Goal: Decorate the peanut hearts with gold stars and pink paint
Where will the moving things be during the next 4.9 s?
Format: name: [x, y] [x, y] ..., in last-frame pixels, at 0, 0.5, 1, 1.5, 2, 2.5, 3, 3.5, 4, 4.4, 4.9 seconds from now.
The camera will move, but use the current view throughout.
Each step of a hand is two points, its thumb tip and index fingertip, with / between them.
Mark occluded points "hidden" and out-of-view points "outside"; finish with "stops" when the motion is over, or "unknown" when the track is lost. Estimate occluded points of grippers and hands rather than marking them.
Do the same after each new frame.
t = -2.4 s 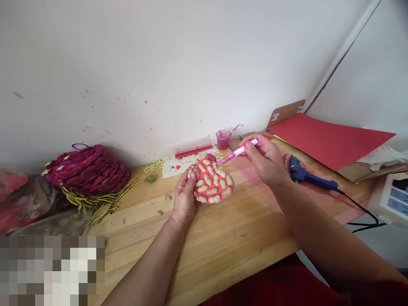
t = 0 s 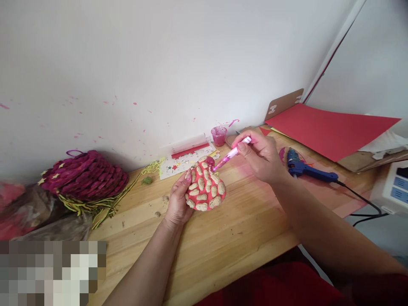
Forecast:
right hand: [237, 143]/[235, 150] [236, 145]/[234, 152] [231, 153]/[232, 156] [236, 148]/[234, 154] [235, 147]/[233, 153] [237, 144]/[235, 151] [238, 143]/[236, 149] [238, 144]/[236, 151] [239, 142]/[237, 148] stops

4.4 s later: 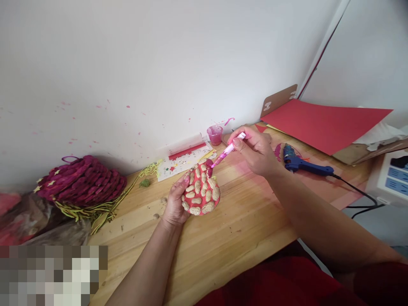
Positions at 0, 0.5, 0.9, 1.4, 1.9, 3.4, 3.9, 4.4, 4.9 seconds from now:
red heart covered with peanut shells: [201, 191] [201, 192] [201, 191] [208, 180] [206, 176] [201, 178] stops
pink and white paintbrush: [228, 150] [229, 149] [228, 150] [230, 146] [227, 152] [218, 158] [218, 158] [219, 155] [219, 155]
left hand: [193, 177]/[195, 167] [193, 177]/[196, 171] [193, 177]/[196, 171] [197, 176]/[197, 171] [198, 176]/[192, 178] stops
right hand: [232, 139]/[232, 146] [232, 138]/[232, 147] [232, 139]/[231, 145] [234, 138]/[231, 143] [228, 145]/[229, 149] [219, 157]/[219, 159] [219, 157]/[218, 159] [221, 153]/[220, 155] [222, 151]/[220, 154]

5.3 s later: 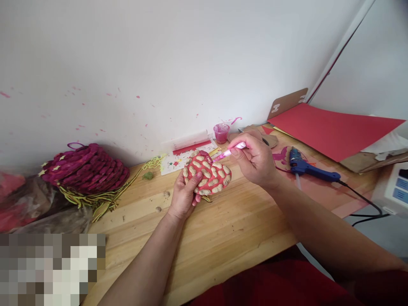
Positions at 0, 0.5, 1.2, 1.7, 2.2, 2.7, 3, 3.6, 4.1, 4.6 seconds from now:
pink and white paintbrush: [229, 151] [228, 152] [227, 153] [227, 152] [229, 151] [227, 152] [227, 152] [224, 157] stops
right hand: [231, 148]/[230, 152] [232, 147]/[230, 150] [230, 150]/[228, 154] [231, 148]/[229, 150] [232, 146]/[231, 149] [231, 147]/[230, 150] [231, 148]/[229, 150] [225, 155]/[223, 158] [222, 157]/[221, 158] [223, 151]/[223, 152]

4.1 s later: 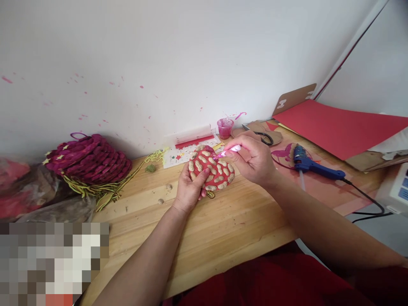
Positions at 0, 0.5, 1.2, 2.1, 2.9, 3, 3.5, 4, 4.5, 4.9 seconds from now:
pink and white paintbrush: [228, 152] [228, 149] [228, 152] [238, 145] [235, 148] [235, 148] [227, 156] [227, 157] [233, 151] [237, 146]
right hand: [228, 150]/[226, 152] [228, 144]/[229, 146] [227, 149]/[228, 151] [237, 139]/[238, 143] [235, 143]/[235, 147] [234, 144]/[235, 148] [224, 156]/[227, 158] [224, 156]/[227, 160] [231, 147]/[233, 151] [237, 139]/[240, 144]

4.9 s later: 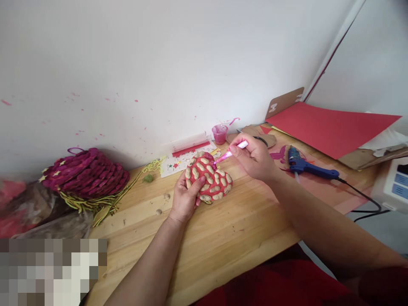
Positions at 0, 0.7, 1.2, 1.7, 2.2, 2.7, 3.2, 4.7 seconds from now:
right hand: [230, 147]/[234, 151] [231, 146]/[235, 151] [232, 143]/[236, 149] [233, 143]/[237, 148] [228, 152]/[230, 154] [226, 155]/[230, 159] [225, 157]/[230, 161] [234, 145]/[238, 151]

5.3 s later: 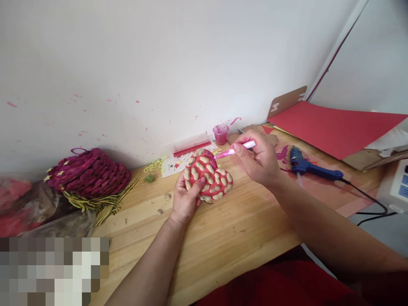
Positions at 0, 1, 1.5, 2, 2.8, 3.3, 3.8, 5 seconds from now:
red heart covered with peanut shells: [208, 178] [206, 179] [204, 175] [203, 177] [196, 174] [203, 172] [200, 169] [202, 168]
pink and white paintbrush: [234, 150] [221, 169] [222, 163] [221, 165] [215, 174] [213, 141] [212, 115] [222, 123]
left hand: [207, 177]/[198, 175] [210, 182]/[202, 177] [204, 174]/[196, 171] [204, 174]/[195, 173] [199, 171]/[191, 174] [201, 171]/[193, 173] [197, 168]/[192, 173] [201, 170]/[196, 168]
right hand: [233, 145]/[237, 150] [214, 168]/[220, 171] [219, 162]/[222, 165] [217, 164]/[221, 167] [210, 171]/[214, 176] unknown

